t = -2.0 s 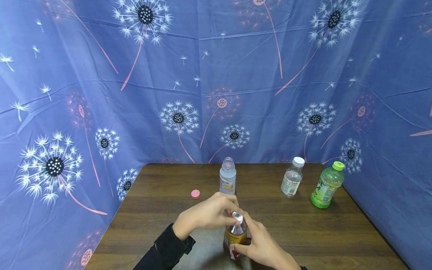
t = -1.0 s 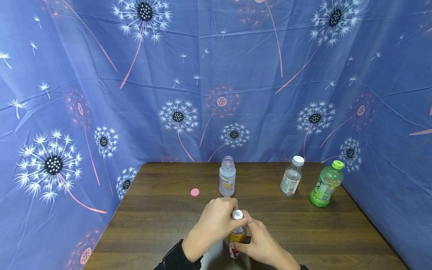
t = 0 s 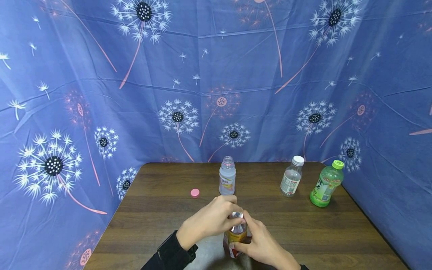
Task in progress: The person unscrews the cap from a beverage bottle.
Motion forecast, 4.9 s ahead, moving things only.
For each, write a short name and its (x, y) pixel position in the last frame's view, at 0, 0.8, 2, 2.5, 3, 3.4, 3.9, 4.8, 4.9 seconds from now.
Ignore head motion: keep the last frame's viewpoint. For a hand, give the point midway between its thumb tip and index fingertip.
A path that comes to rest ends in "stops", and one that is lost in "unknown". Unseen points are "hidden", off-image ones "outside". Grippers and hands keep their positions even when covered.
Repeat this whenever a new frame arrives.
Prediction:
amber tea bottle with red and yellow label: (236, 236) (236, 236) (250, 214) (261, 190) (263, 179) (265, 171) stops
white tea bottle cap: (238, 214) (237, 214) (255, 194) (266, 173) (265, 162) (268, 156) stops
left hand: (245, 222) (245, 222) (205, 200) (189, 206) (178, 211) (170, 217) (164, 219) (169, 218) (169, 216)
right hand: (234, 231) (233, 231) (249, 208) (261, 185) (264, 174) (267, 167) (268, 166) (271, 162) (270, 160)

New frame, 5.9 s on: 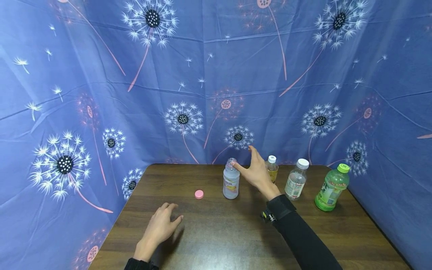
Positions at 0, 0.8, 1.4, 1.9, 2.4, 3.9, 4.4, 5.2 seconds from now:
pale lilac translucent bottle: (231, 180) (231, 180) (232, 180) (237, 182) (238, 190) (239, 234) (241, 238) (241, 238)
left hand: (180, 215) (179, 217) (180, 218) (184, 218) (189, 216) (204, 198) (204, 196) (200, 200)
right hand: (243, 155) (232, 173) (233, 175) (237, 178) (237, 186) (235, 233) (238, 238) (239, 237)

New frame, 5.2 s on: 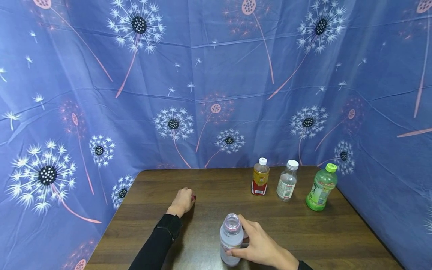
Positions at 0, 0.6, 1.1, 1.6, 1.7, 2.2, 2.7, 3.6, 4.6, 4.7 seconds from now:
pink bottle cap: (194, 198) (202, 195) (210, 195) (218, 195) (221, 197) (231, 211) (232, 216) (232, 219) stops
left hand: (192, 204) (204, 199) (217, 194) (226, 203) (230, 207) (241, 223) (240, 229) (245, 226) (241, 227) (241, 228)

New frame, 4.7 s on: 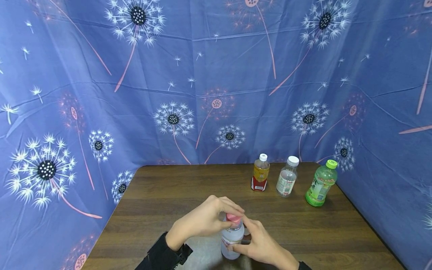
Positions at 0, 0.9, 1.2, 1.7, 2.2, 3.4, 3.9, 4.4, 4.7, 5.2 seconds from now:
pale lilac translucent bottle: (232, 236) (233, 237) (233, 237) (233, 238) (233, 237) (234, 238) (234, 237) (234, 238) (234, 237) (236, 226)
pink bottle cap: (234, 217) (235, 216) (235, 216) (235, 218) (235, 218) (236, 216) (236, 216) (236, 216) (235, 217) (239, 206)
left hand: (242, 224) (240, 220) (241, 221) (241, 228) (243, 227) (239, 221) (239, 223) (239, 224) (238, 225) (224, 217)
right hand: (230, 235) (231, 239) (231, 240) (231, 236) (231, 236) (231, 240) (231, 238) (231, 236) (230, 236) (234, 224)

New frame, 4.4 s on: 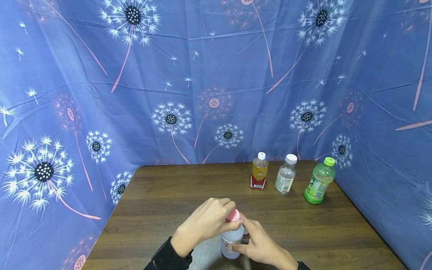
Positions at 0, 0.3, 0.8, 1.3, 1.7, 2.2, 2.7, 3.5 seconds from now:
pale lilac translucent bottle: (232, 236) (232, 236) (234, 225) (236, 195) (234, 179) (232, 174) (234, 169) (235, 170)
pink bottle cap: (234, 215) (233, 216) (237, 204) (239, 176) (236, 161) (234, 156) (236, 152) (237, 153)
left hand: (237, 223) (236, 223) (221, 216) (199, 211) (185, 213) (172, 215) stops
right hand: (229, 235) (228, 235) (232, 223) (236, 193) (235, 175) (233, 169) (236, 165) (238, 168)

